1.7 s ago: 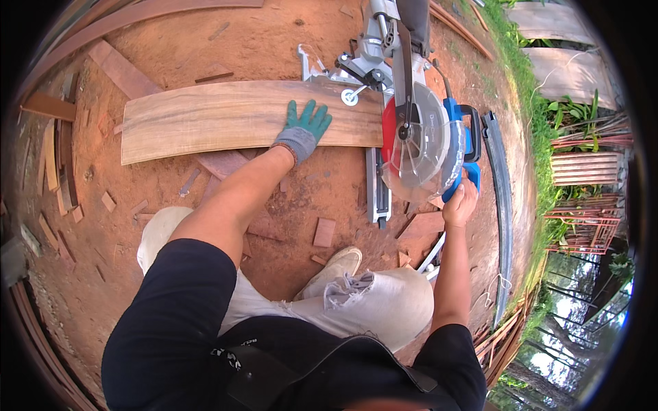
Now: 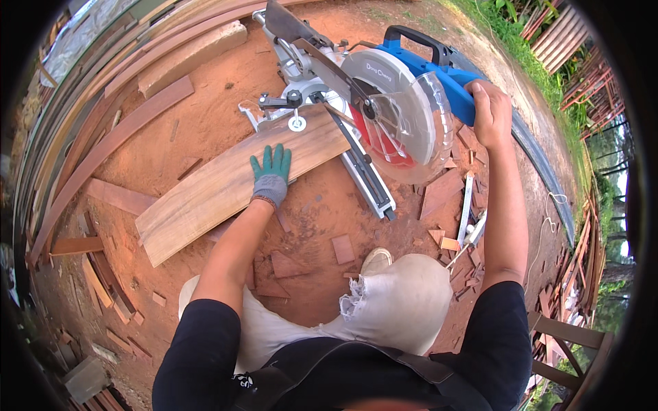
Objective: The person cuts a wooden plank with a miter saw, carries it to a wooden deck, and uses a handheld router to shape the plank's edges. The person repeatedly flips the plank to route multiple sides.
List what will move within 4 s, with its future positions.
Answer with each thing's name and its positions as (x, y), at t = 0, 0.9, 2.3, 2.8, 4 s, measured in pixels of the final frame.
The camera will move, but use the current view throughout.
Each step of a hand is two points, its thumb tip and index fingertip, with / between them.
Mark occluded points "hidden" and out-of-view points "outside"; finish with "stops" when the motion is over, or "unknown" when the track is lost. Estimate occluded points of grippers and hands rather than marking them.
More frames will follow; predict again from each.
wide wooden plank: (242, 180) (236, 175) (237, 179) (229, 181) (229, 209)
blue and silver miter saw: (380, 103) (363, 75) (366, 66) stops
left hand: (280, 175)/(286, 150) (249, 195)/(245, 159) (160, 246)/(145, 248) (158, 249)/(166, 249) (178, 267)/(182, 262)
right hand: (475, 85)/(470, 94) (485, 21)/(478, 16) (320, 242)/(318, 236) (297, 96)/(307, 87) (307, 102)/(305, 96)

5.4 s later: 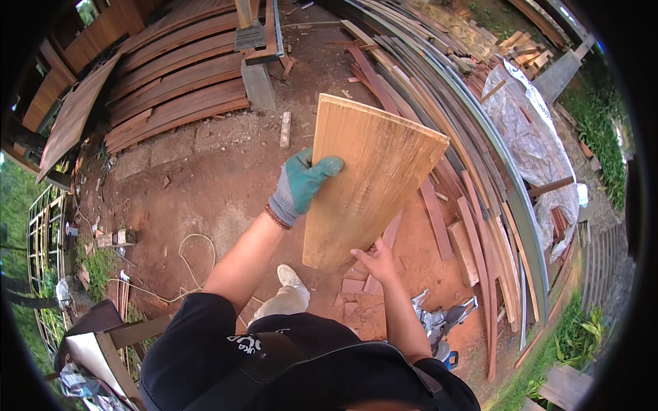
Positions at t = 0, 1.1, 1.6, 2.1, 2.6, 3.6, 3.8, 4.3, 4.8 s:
wide wooden plank: (362, 180) (228, 115) (207, 111) (176, 62) (175, 41) (175, 8) (169, 3) outside outside
left hand: (338, 161)/(337, 156) (178, 117)/(180, 118) (145, 84)/(149, 83) (150, 46)/(154, 48) (146, 34)/(149, 39) (147, 8)/(152, 10) (142, 4)/(146, 5) outside outside
right hand: (353, 249)/(361, 234) (289, 115)/(285, 117) (228, 100)/(218, 103) (197, 73)/(189, 76) (207, 40)/(202, 43) (200, 10)/(199, 12) (192, 5)/(190, 7) outside outside

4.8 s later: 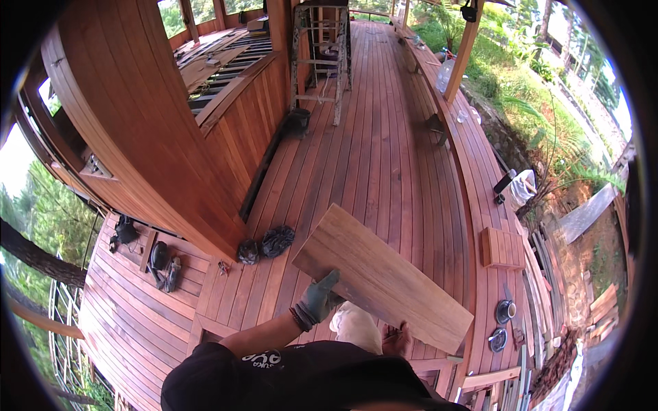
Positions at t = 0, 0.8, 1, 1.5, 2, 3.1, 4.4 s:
wide wooden plank: (380, 277) (378, 99) (380, 82) (399, 66) (397, 58) (391, 35) (351, 25)
left hand: (335, 272)/(343, 266) (364, 84)/(363, 88) (371, 71)/(370, 80) (396, 64)/(396, 70) (393, 54)/(390, 60) (392, 28)/(391, 32) (355, 25)/(357, 28)
right hand: (406, 320)/(400, 317) (423, 109)/(420, 107) (411, 85)/(410, 84) (414, 55)/(415, 56) (413, 47)/(411, 49) (401, 27)/(400, 30) (362, 26)/(359, 28)

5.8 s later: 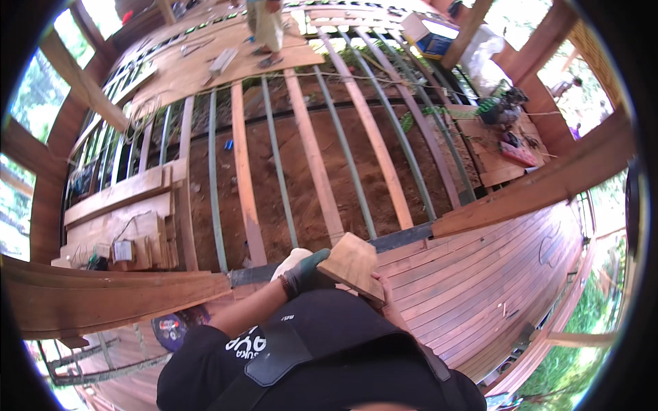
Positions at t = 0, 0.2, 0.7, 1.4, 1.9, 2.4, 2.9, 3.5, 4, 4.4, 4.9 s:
wide wooden plank: (353, 265) (364, 250) (383, 203) (378, 131) (353, 82) (329, 47) (311, 30) (323, 20) (343, 16) (355, 11) (339, 3)
left hand: (333, 260)/(338, 263) (303, 224)/(313, 232) (315, 167)/(322, 171) (296, 120)/(301, 129) (327, 50)/(336, 66) (313, 39)/(318, 43) (298, 23)/(301, 29) (307, 15)/(311, 20) (331, 8)/(335, 13) (340, 1)/(343, 7) outside/(327, 1)
right hand: (373, 274)/(357, 271) (382, 257)/(373, 254) (406, 216)/(398, 214) (399, 136)/(393, 136) (363, 82)/(360, 86) (336, 57)/(329, 62) (315, 37)/(309, 44) (324, 24)/(320, 29) (344, 20)/(340, 24) (351, 16)/(347, 20) (337, 9)/(332, 13)

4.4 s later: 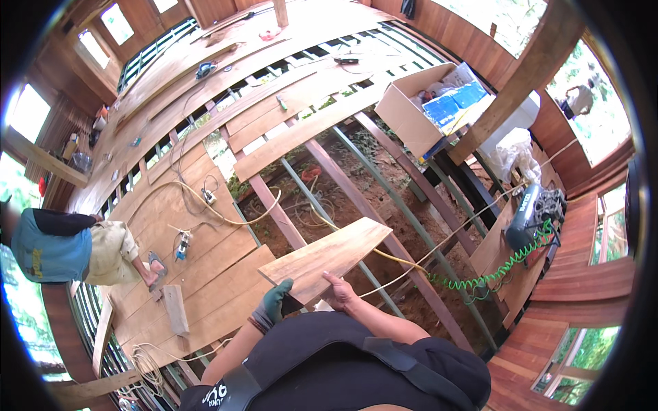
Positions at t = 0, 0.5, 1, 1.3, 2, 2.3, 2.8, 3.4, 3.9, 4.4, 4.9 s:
wide wooden plank: (327, 259) (284, 246) (235, 242) (228, 233) (201, 267) (140, 342) (144, 336) (180, 306) (182, 301) stops
black router power cord with plug: hidden hidden hidden hidden (189, 224) (189, 224) (189, 224) (215, 226) (227, 225) (224, 223) (221, 223)
left hand: (292, 281)/(303, 278) (260, 299)/(266, 293) (187, 336)/(190, 331) (201, 329)/(206, 331) (188, 336)/(194, 328) (130, 382)/(133, 380) (126, 333)/(130, 335) (169, 299)/(171, 304) (171, 298)/(167, 299) stops
right hand: (323, 271)/(317, 270) (288, 270)/(286, 283) (254, 226)/(251, 225) (218, 258)/(215, 253) (235, 234)/(233, 235) (206, 291)/(211, 291) (211, 247)/(215, 248) (213, 203)/(217, 202) (216, 193)/(216, 188) (216, 189)/(220, 186) (216, 198)/(218, 195)

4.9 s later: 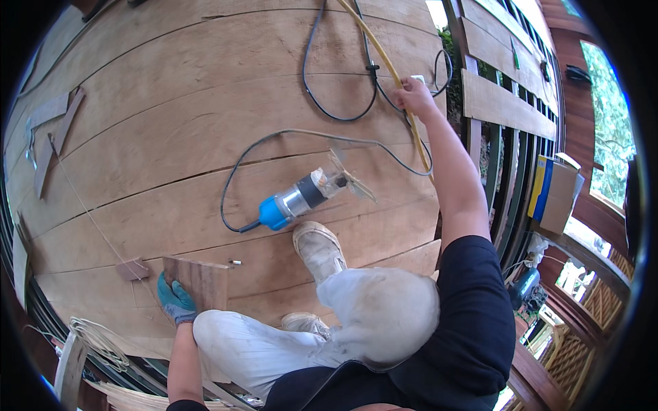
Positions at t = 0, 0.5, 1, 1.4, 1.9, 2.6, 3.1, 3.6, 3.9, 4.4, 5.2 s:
wide wooden plank: (200, 285) (198, 283) (197, 278) (199, 282) (201, 276) (202, 286) (198, 315) (187, 325) (185, 325) (195, 301) (187, 346)
blue handheld router: (300, 198) (300, 198) (300, 198) (300, 198) (296, 191) (315, 218) (293, 232) (277, 209) (234, 216) (204, 259) (244, 290)
black router power cord with plug: (411, 170) (400, 179) (396, 191) (317, 57) stops
left hand: (174, 280)/(163, 272) (172, 277)/(162, 270) (171, 274)/(161, 267) (174, 274)/(164, 267) (177, 271)/(167, 264) (159, 262)/(170, 265) (166, 261)/(175, 261) (187, 268)/(176, 265) (184, 270)/(174, 265) (174, 266)/(167, 261) (243, 292)/(214, 235)
right hand: (398, 88)/(399, 81) (383, 175)/(388, 174) (383, 179)/(383, 183) (373, 209)/(375, 206) (304, 195)/(289, 175) (307, 229)/(308, 183) (305, 239)/(285, 191) (272, 226)/(270, 177) (230, 235)/(231, 184) (215, 270)/(205, 226) (250, 285)/(231, 240)

